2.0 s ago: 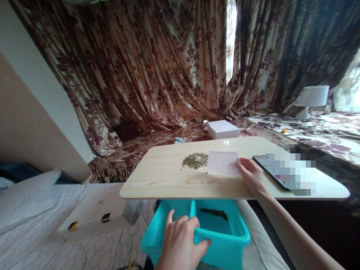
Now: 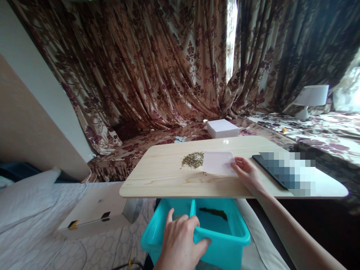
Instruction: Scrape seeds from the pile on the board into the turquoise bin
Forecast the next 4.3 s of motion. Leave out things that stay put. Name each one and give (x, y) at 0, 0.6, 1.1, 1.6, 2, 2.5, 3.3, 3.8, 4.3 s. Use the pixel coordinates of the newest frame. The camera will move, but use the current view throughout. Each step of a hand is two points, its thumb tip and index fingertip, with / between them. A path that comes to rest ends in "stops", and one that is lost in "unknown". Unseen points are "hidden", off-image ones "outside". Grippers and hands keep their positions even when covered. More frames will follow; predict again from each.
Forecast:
white plastic scraper: (219, 164) (225, 165) (223, 168) (222, 167) (221, 167) (222, 170) (228, 182) (220, 171) (219, 170)
turquoise two-compartment bin: (195, 227) (193, 227) (193, 227) (192, 226) (192, 227) (192, 227) (188, 226) stops
left hand: (202, 237)/(201, 232) (200, 236)/(199, 232) (199, 237)/(199, 231) (199, 236)/(198, 231) (200, 236)/(198, 232) (199, 235)/(198, 230) (198, 232)/(194, 229) stops
right hand: (230, 162)/(232, 160) (236, 162)/(237, 160) (273, 165)/(268, 163) (222, 175)/(225, 160) (223, 173)/(224, 158) (229, 165)/(228, 151) (232, 170)/(228, 166) (226, 164)/(223, 159) (226, 164)/(222, 159)

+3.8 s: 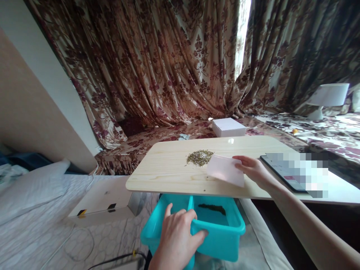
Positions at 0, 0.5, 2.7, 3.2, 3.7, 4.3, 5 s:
white plastic scraper: (227, 170) (227, 170) (232, 165) (220, 178) (215, 182) (210, 188) (230, 154)
turquoise two-compartment bin: (193, 222) (192, 222) (218, 228) (218, 226) (217, 226) (218, 228) (199, 223)
left hand: (202, 229)/(199, 224) (201, 228)/(198, 224) (233, 242)/(223, 230) (232, 237)/(222, 226) (232, 238)/(221, 226) (232, 242)/(221, 232) (206, 235)/(203, 230)
right hand: (234, 163)/(231, 159) (234, 163)/(230, 159) (240, 169)/(242, 173) (228, 183)/(229, 187) unknown

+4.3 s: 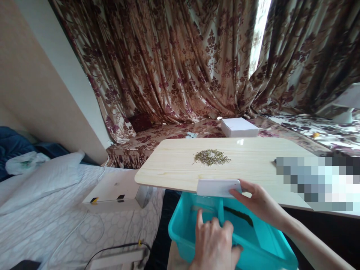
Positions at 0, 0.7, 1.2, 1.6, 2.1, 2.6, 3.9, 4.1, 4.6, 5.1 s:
white plastic scraper: (219, 188) (243, 155) (242, 159) (243, 160) (243, 161) stops
turquoise two-compartment bin: (227, 229) (207, 222) (203, 221) stops
left hand: (242, 245)/(230, 233) (214, 235)/(211, 229) (209, 230)/(208, 227) stops
right hand: (232, 189)/(230, 190) (252, 160)/(252, 159) (252, 162)/(251, 161) (255, 163)/(253, 162) (255, 163)/(253, 160) stops

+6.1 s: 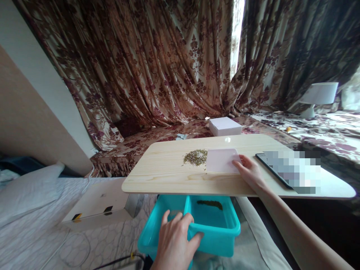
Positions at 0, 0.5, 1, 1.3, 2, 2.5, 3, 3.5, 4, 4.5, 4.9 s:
white plastic scraper: (223, 161) (220, 164) (221, 160) (221, 161) (218, 163) (220, 160) (219, 161) (214, 163) (208, 173) (225, 155) (222, 156)
right hand: (233, 160)/(232, 157) (231, 163)/(229, 160) (231, 159)/(231, 158) (231, 160)/(231, 158) (228, 162)/(227, 161) (231, 159)/(230, 158) (229, 161)/(229, 160) (225, 164)/(224, 160) (220, 170)/(217, 168) (234, 157)/(234, 154) (231, 157)/(230, 155)

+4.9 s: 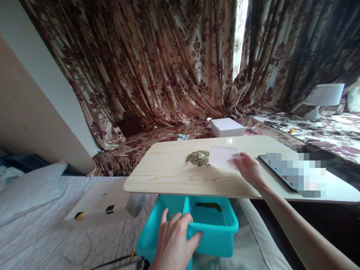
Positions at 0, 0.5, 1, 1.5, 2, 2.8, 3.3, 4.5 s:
white plastic scraper: (225, 157) (223, 159) (225, 161) (227, 166) (231, 165) (223, 161) (221, 160) (216, 169)
right hand: (234, 159)/(233, 156) (233, 160)/(232, 157) (235, 161)/(234, 159) (238, 166)/(238, 163) (239, 169)/(240, 166) (232, 162)/(232, 160) (231, 162)/(230, 160) (226, 170)/(225, 168)

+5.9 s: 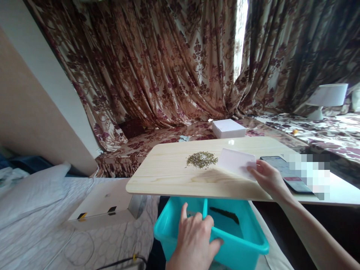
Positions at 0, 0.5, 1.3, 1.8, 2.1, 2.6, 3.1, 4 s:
white plastic scraper: (237, 164) (229, 166) (229, 162) (224, 166) (216, 174) (225, 162) stops
turquoise two-compartment bin: (209, 227) (223, 230) (224, 230) (224, 230) (224, 230) (220, 232) (193, 231) (186, 227)
left hand: (219, 236)/(214, 231) (238, 243)/(226, 233) (238, 244)/(227, 234) (237, 243)/(226, 233) (238, 243)/(227, 233) (231, 249)/(220, 236) (201, 242)/(198, 239) (195, 233)/(192, 232)
right hand: (247, 166)/(248, 164) (238, 169)/(239, 167) (238, 164)/(240, 164) (233, 167)/(234, 166) (226, 174)/(226, 172) (235, 164)/(235, 162) (234, 160)/(233, 157) (233, 162)/(232, 159)

